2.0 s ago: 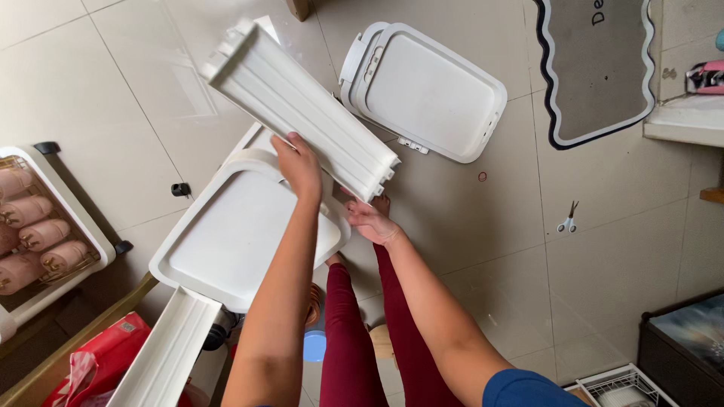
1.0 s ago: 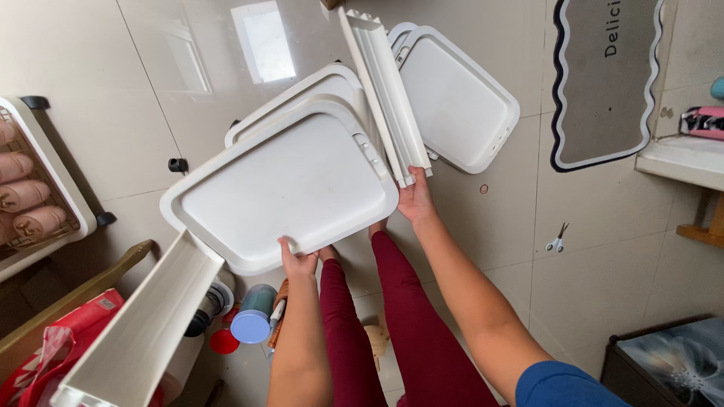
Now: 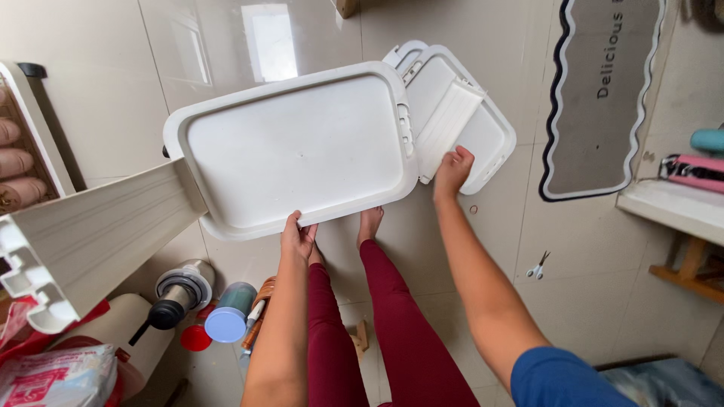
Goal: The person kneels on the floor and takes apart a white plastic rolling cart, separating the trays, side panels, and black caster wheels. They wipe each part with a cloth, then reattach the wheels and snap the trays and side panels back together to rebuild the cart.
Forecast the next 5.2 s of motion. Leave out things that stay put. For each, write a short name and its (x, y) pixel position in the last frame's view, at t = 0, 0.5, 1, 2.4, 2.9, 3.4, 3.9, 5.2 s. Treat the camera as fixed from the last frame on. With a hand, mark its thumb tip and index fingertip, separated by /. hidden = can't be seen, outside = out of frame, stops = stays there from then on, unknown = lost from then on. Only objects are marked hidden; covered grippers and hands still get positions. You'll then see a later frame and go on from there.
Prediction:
white ribbed side panel: (449, 128) (487, 106) stops
white ribbed side panel: (96, 237) (169, 210) (96, 321) (298, 252) (311, 243) (310, 237) (494, 150) (507, 122)
white plastic shelf tray: (294, 151) (319, 155) (300, 177) (321, 187) (322, 177) (321, 166) (332, 162) (338, 154)
white wheeled base tray: hidden hidden (224, 168) (274, 120) (277, 117) (271, 117) (278, 101) (333, 83)
left hand: (297, 211)/(301, 211) (312, 215)/(308, 214) (268, 233)/(275, 230) (308, 140)/(289, 131) (303, 111)/(287, 129) (293, 114)/(276, 132) (251, 124)/(238, 138) (209, 128)/(209, 139)
right hand: (452, 150)/(460, 145) (111, 322)/(124, 251) (197, 292)/(187, 255) (337, 333)/(356, 287) (352, 299)/(359, 278) (336, 289)/(348, 265) (482, 214)/(501, 202) (447, 131)/(426, 136)

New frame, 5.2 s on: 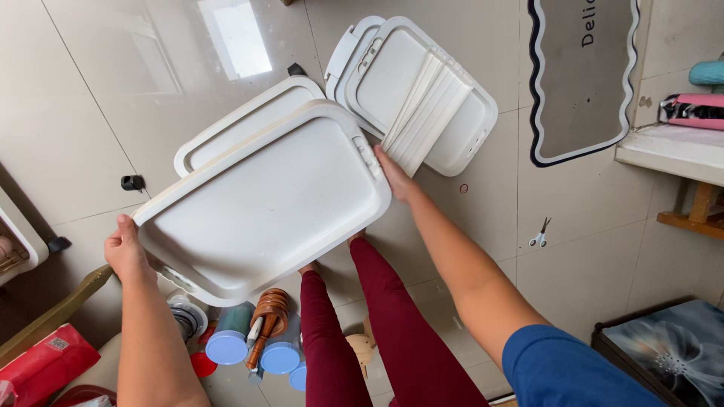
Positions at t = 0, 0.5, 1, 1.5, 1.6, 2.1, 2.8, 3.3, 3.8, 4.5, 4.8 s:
white plastic shelf tray: (266, 203) (227, 262) (177, 288) (129, 324) (123, 317) outside outside outside outside outside outside
white wheeled base tray: (249, 127) (270, 134) (277, 131) (300, 124) (309, 105) (318, 133) (227, 230) (163, 298) (156, 290) (154, 273) (162, 266)
white ribbed side panel: hidden hidden hidden hidden hidden hidden hidden (184, 306) (175, 304) (170, 300) (193, 284)
white ribbed side panel: hidden (299, 157) (284, 156) (324, 129) (320, 120) (330, 160) hidden hidden hidden hidden hidden
left hand: (120, 214)/(128, 224) (340, 224)/(290, 218) (300, 238)/(264, 247) (308, 246)/(266, 246) (320, 247)/(284, 246) (342, 214)/(313, 198) (234, 291)/(222, 297) (288, 318)/(277, 319) (289, 316)/(274, 321) (171, 271)/(189, 258) (204, 239)/(216, 245)
right hand: (377, 146)/(359, 155) (307, 191)/(301, 207) (294, 153)/(287, 163) (331, 114)/(311, 122) (341, 111)/(319, 115) (336, 190)/(323, 193) (346, 179)/(367, 172) (130, 292)/(142, 275) (155, 277)/(164, 234) (245, 316)/(261, 286) (239, 318)/(253, 294)

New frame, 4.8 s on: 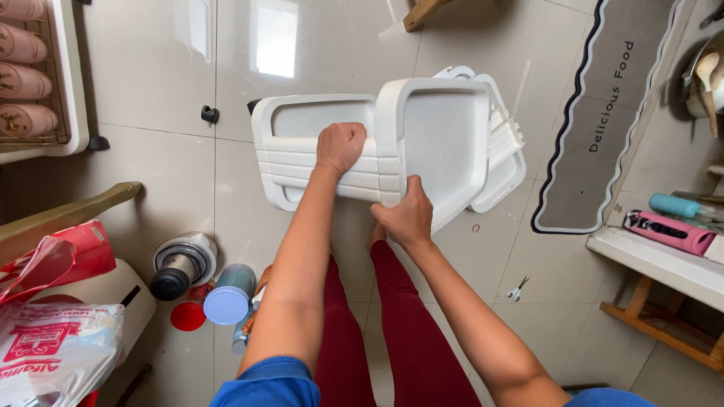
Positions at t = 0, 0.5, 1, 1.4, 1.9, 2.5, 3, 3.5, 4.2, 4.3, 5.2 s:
white plastic shelf tray: (436, 153) (606, 141) (611, 155) (586, 132) (618, 156) stops
white wheeled base tray: (322, 130) (338, 127) (364, 121) (376, 117) (383, 118) (398, 112) (398, 132) (417, 152) (429, 133) (426, 136) (381, 138)
white ribbed side panel: (319, 165) (328, 166) (350, 168) (343, 144) (357, 146) (432, 125) (475, 126) (508, 131) (530, 129) (527, 129) (584, 195)
white ribbed side panel: hidden (443, 132) (465, 113) (474, 80) (468, 51) (490, 51) (532, 94) hidden hidden hidden (503, 94)
left hand: (362, 129)/(359, 142) (331, 132)/(331, 143) (330, 141)/(324, 146) (302, 108)/(310, 122) (321, 118)/(319, 125) (352, 106)/(339, 101) (350, 133)/(327, 146) (376, 132)/(355, 144) (441, 178)/(417, 158) (442, 191)/(420, 169) (357, 175)/(333, 164)
right hand: (378, 203)/(400, 189) (538, 193)/(562, 178) (528, 191)/(552, 185) (495, 181)/(515, 173) (436, 165)/(444, 151) (427, 138)/(429, 127) (491, 137)/(492, 128) (547, 135)/(541, 131) (607, 119)/(590, 118) (608, 107)/(589, 108) (589, 198)/(580, 200)

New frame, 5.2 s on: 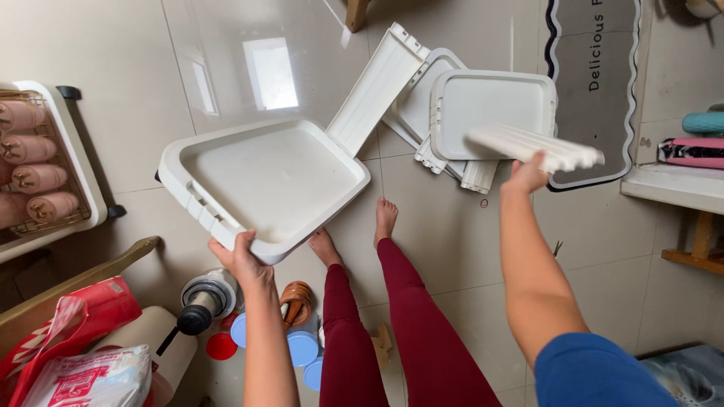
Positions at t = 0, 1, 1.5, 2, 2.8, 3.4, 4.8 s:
white wheeled base tray: (266, 183) (302, 180) (261, 169) (270, 163) (322, 163) (339, 174) (342, 183)
white ribbed side panel: (534, 148) (459, 127) stops
white ribbed side panel: (377, 88) (470, 68) (442, 139) (440, 139) (426, 111) (422, 108) (490, 142)
left hand: (247, 232)/(225, 228) (215, 244)/(212, 219) (347, 234)/(323, 240) (347, 228)/(319, 228) (333, 220)/(323, 209) (368, 226)/(332, 206) (357, 203)/(328, 201)
right hand: (541, 149)/(537, 152) (431, 124)/(437, 116) (394, 194)/(410, 180) (390, 181)/(420, 171) (376, 187)/(447, 149) (380, 168)/(449, 141) (506, 130)/(492, 136)

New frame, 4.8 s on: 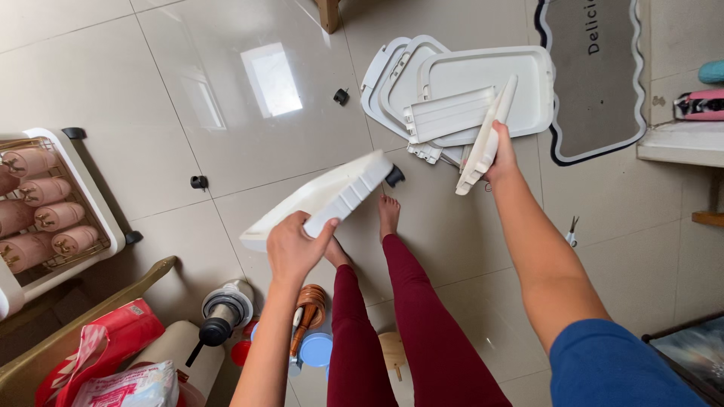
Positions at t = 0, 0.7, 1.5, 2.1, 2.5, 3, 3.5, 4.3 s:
white wheeled base tray: (319, 203) (288, 170) (313, 182) (284, 218) (255, 222) (251, 199) (253, 203) (236, 206)
white ribbed side panel: (486, 136) (460, 127) (494, 118) (494, 118) (494, 118) (494, 118) (494, 118) hidden
left hand: (335, 222)/(308, 222) (230, 226)/(230, 219) (410, 249)/(383, 224) (265, 290)/(253, 295) (279, 312)/(277, 313) (276, 292)/(274, 294) (258, 252)/(249, 247) (308, 203)/(295, 195)
right hand: (496, 122)/(486, 129) (452, 136)/(477, 134) (402, 202)/(397, 176) (377, 218)/(365, 192) (311, 224)/(308, 199) (305, 180)/(311, 164) (302, 152)/(304, 137) (317, 121)/(316, 97)

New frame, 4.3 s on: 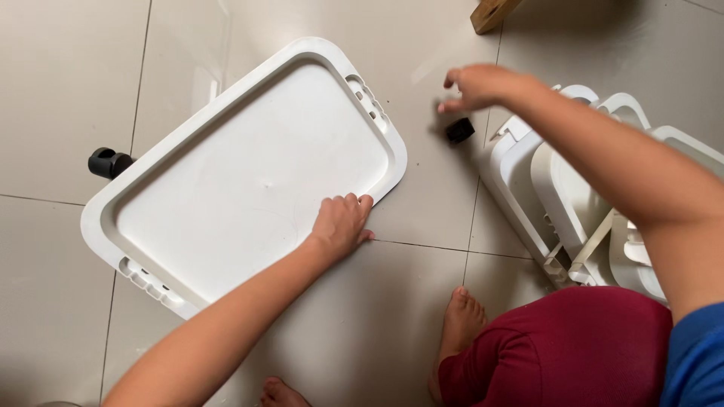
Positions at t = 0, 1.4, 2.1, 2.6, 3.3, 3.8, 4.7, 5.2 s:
white wheeled base tray: (247, 181) (185, 146) (173, 152) (167, 164) (166, 167) (130, 176) (165, 162) (235, 166)
black caster wheel: (458, 131) (366, 89) (371, 62) (391, 59) (408, 71) (401, 88) (385, 120) outside
left hand: (367, 232)/(352, 208) (237, 82)/(184, 52) (267, 101)/(197, 90) (281, 116)/(209, 102) (297, 124)/(230, 89) (287, 125)/(236, 95) (283, 123)/(279, 104) (273, 43)/(234, 32)
right hand: (442, 110)/(450, 82) (352, 125)/(375, 72) (352, 98)/(378, 38) (372, 102)/(394, 36) (384, 116)/(360, 12) (377, 136)/(364, 20) (383, 165)/(387, 50) (441, 13)/(459, 4)

